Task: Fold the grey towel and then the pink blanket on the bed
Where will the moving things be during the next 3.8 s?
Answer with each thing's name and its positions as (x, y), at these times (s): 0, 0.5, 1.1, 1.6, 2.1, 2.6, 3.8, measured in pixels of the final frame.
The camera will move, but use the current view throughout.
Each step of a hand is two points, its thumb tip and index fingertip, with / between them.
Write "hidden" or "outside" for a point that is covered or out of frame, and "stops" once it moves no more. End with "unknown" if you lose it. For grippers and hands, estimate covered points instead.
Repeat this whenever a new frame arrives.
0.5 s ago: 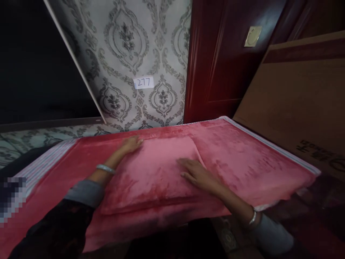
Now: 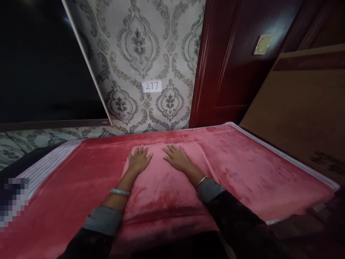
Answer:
left hand: (151, 154)/(148, 148) (149, 153)/(146, 148) (165, 183)/(163, 168) (137, 195)/(134, 179) (126, 202)/(126, 184) (180, 215)/(180, 194) (145, 206)/(143, 187)
right hand: (164, 157)/(164, 149) (193, 152)/(195, 145) (171, 180)/(169, 166) (201, 186)/(202, 170) (217, 192)/(214, 175) (186, 204)/(182, 187) (155, 200)/(149, 184)

